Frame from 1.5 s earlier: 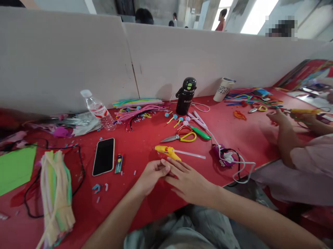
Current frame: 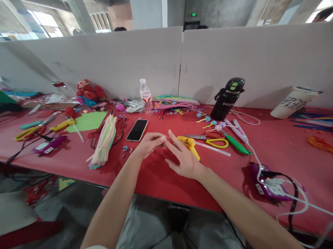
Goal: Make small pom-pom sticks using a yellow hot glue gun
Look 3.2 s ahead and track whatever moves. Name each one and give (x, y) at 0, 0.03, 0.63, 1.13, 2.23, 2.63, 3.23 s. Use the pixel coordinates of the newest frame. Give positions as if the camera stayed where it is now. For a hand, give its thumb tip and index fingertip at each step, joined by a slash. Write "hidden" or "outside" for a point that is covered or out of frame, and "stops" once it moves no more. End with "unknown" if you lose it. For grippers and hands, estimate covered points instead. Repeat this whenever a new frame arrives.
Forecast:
left hand: (165, 138)/(167, 140) (165, 138)/(167, 140) (167, 138)/(169, 137) (166, 134)/(166, 138) (161, 132)/(168, 140) (169, 142)/(168, 149) (162, 136)/(163, 137)
right hand: (170, 160)/(165, 139) (170, 160)/(165, 139) (170, 162)/(162, 146) (171, 161)/(162, 148) (179, 148)/(168, 136) (183, 143)/(169, 136) (196, 137)/(171, 137)

